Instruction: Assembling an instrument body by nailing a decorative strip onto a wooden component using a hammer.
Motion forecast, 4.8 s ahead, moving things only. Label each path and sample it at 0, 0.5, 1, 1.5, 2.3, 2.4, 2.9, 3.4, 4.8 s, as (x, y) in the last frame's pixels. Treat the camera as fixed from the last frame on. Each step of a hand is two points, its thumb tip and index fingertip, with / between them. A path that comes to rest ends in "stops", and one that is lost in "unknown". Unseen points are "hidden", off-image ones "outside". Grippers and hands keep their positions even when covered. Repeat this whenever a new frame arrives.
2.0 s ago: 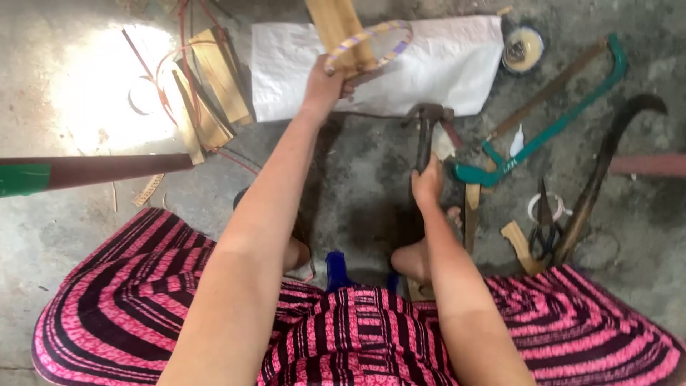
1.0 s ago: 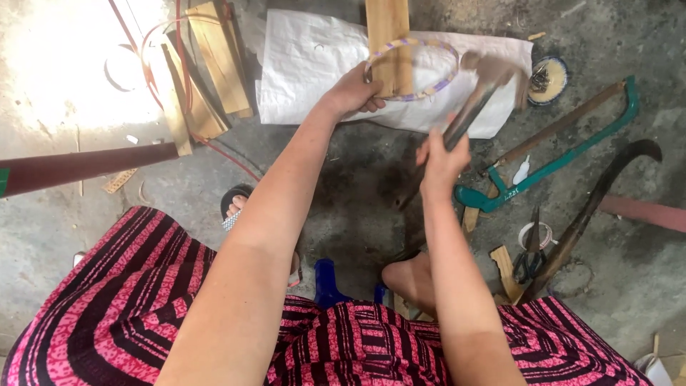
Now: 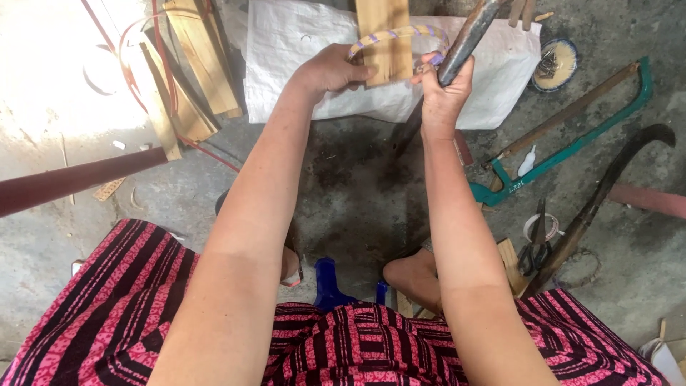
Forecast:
claw hammer: (459, 54) (462, 54) (466, 55) (462, 53) (476, 77) (472, 102) (419, 145) (436, 136) (412, 118)
bamboo hoop with purple stripes: (399, 54) (404, 49) (408, 55) (403, 49) (409, 68) (408, 69) (406, 73) (412, 66) (419, 66)
tapered wooden slat: (384, 39) (384, 44) (393, 49) (388, 48) (392, 48) (391, 50) (391, 50) (393, 47) (394, 36)
right hand: (429, 65)/(442, 53) (431, 65)/(443, 52) (442, 65)/(453, 58) (438, 60)/(447, 53) (444, 94)/(461, 86) (441, 123)/(448, 125) (412, 156)/(423, 152) (420, 153)/(431, 137) (402, 134)/(413, 140)

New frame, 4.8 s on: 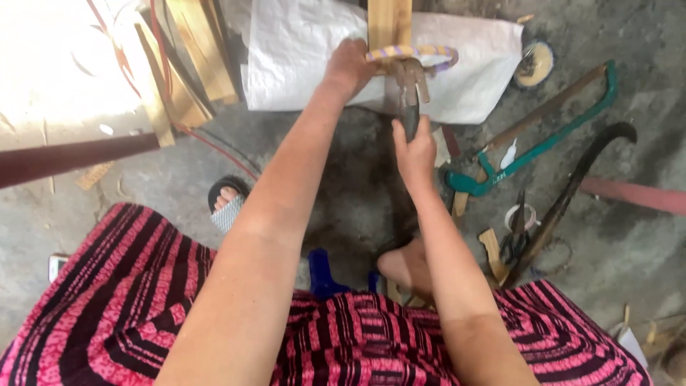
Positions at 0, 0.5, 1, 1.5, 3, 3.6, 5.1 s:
claw hammer: (409, 105) (433, 122) (407, 149) (440, 226) hidden hidden hidden
bamboo hoop with purple stripes: (412, 60) (411, 61) outside (497, 72) (501, 309) (470, 305) (481, 296)
tapered wooden slat: (389, 30) (386, 24) outside (500, 57) (462, 318) (453, 314) (466, 309)
left hand: (379, 60)/(367, 61) (377, 65)/(367, 66) (398, 26)/(399, 35) (467, 131)/(455, 107) (454, 261)/(440, 296) (406, 233)/(418, 277) (424, 229)/(421, 266)
right hand: (397, 123)/(406, 130) (418, 136)/(421, 128) (396, 162)/(407, 159) (482, 132)/(485, 123) (649, 322)/(565, 213) (576, 336)/(539, 221) (602, 339)/(536, 205)

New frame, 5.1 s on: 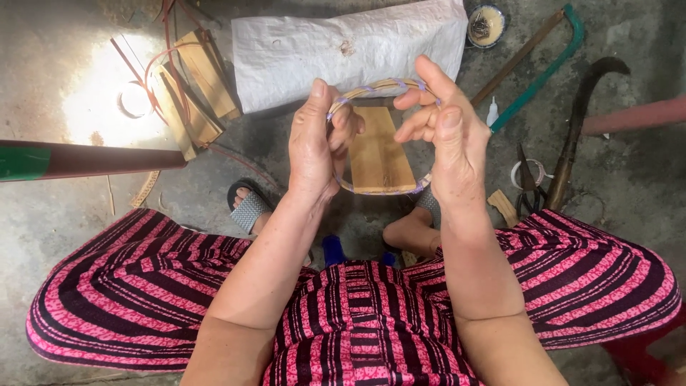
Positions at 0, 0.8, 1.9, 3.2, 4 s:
bamboo hoop with purple stripes: (386, 137) (380, 134) (351, 101) (386, 127) (375, 113)
tapered wooden slat: (378, 152) (363, 154) (339, 107) (382, 131) (370, 112)
narrow pale wooden slat: (174, 116) (174, 116) (174, 116) (162, 141) (176, 143)
left hand: (318, 83)/(338, 128) (321, 75)/(339, 122) (205, 146)/(186, 127) (206, 138)/(186, 125) (213, 92)/(203, 79)
right hand: (451, 114)/(422, 67) (434, 104)/(422, 64) (388, 78)/(385, 58) (422, 113)/(419, 90) (410, 101)/(408, 80)

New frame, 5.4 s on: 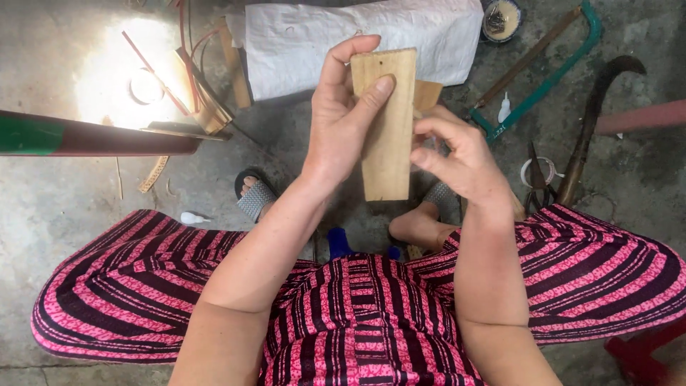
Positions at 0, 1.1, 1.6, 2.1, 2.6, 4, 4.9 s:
bamboo hoop with purple stripes: hidden (405, 121) (389, 107) (385, 119) (392, 103) (374, 6) (412, 50)
tapered wooden slat: (427, 96) (402, 83) (362, 60) (393, 76) (419, 45) outside (419, 3)
tapered wooden slat: (386, 123) (480, 122) (492, 73) (467, 89) (452, 87) (390, 70) (384, 55)
left hand: (388, 83)/(375, 47) (386, 117)/(397, 103) (360, 95)/(369, 79) (378, 115)/(392, 107) (355, 90)/(372, 93) (332, 39)/(344, 31) (373, 72)/(374, 82)
right hand: (411, 151)/(408, 137) (461, 143)/(445, 122) (492, 92)/(482, 62) (468, 112)/(456, 82) (465, 103)/(460, 101) (409, 84)/(407, 67) (414, 70)/(419, 66)

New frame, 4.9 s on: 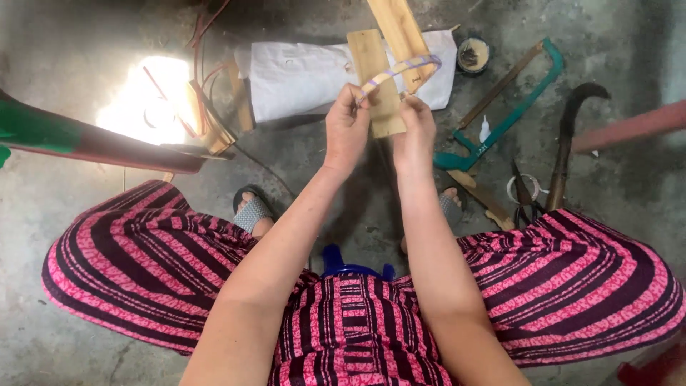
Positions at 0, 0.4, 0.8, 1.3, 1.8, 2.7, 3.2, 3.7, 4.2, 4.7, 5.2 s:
bamboo hoop with purple stripes: (399, 77) (363, 63) (365, 58) (351, 69) (343, 72) (356, 63) (363, 65) (359, 71) (360, 67) (360, 62) (360, 69)
tapered wooden slat: (403, 39) (366, 23) (375, 18) (351, 28) (349, 37) (364, 33) (371, 37) stops
tapered wooden slat: (375, 84) (348, 57) (344, 29) (331, 46) (333, 52) (342, 41) stops
left hand: (364, 96)/(366, 104) (332, 84)/(332, 93) (333, 60)/(333, 67) (322, 77)/(327, 70) (324, 86)/(327, 87) (334, 73)/(335, 75) (345, 74)/(342, 84) (344, 76)/(343, 83) (344, 75)/(344, 83) (346, 71)/(344, 84) (349, 76)/(346, 82)
right hand: (402, 96)/(407, 93) (366, 111)/(390, 78) (358, 83)/(362, 63) (350, 83)/(352, 80) (350, 84)/(358, 75) (358, 75)/(366, 64) (358, 77)/(367, 71) stops

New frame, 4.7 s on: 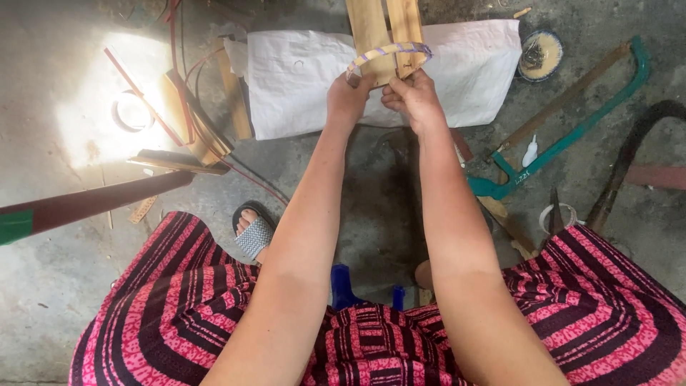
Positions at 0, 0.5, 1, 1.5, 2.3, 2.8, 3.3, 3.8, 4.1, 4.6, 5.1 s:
bamboo hoop with purple stripes: (389, 63) (388, 72) (382, 47) (383, 45) (383, 47) (386, 54) (382, 59) (376, 69) (362, 63) (361, 65) (356, 66)
tapered wooden slat: (405, 32) (408, 34) (404, 37) (407, 38) (406, 40) (409, 43) (412, 42) (402, 46) (392, 51) (396, 25) (395, 15)
tapered wooden slat: (371, 39) (373, 36) (365, 41) (369, 42) (369, 45) (373, 47) (378, 46) (368, 45) (364, 43) (366, 14) (365, 8)
left hand: (372, 76)/(368, 90) (375, 82)/(369, 85) (369, 78)/(364, 91) (366, 78)/(366, 94) (369, 74)/(366, 88) (369, 76)/(362, 90) (366, 76)/(361, 77) (363, 78)/(354, 78) (359, 76)/(355, 83) (362, 76)/(361, 92) (361, 75)/(359, 88)
right hand: (391, 77)/(393, 74) (386, 80)/(390, 76) (386, 72)/(391, 72) (392, 72)/(394, 68) (396, 77)/(395, 74) (391, 70)/(394, 64) (385, 77)/(396, 64) (382, 78)/(400, 68) (387, 127)/(399, 114) (539, 74)/(542, 71) (535, 61)/(532, 69)

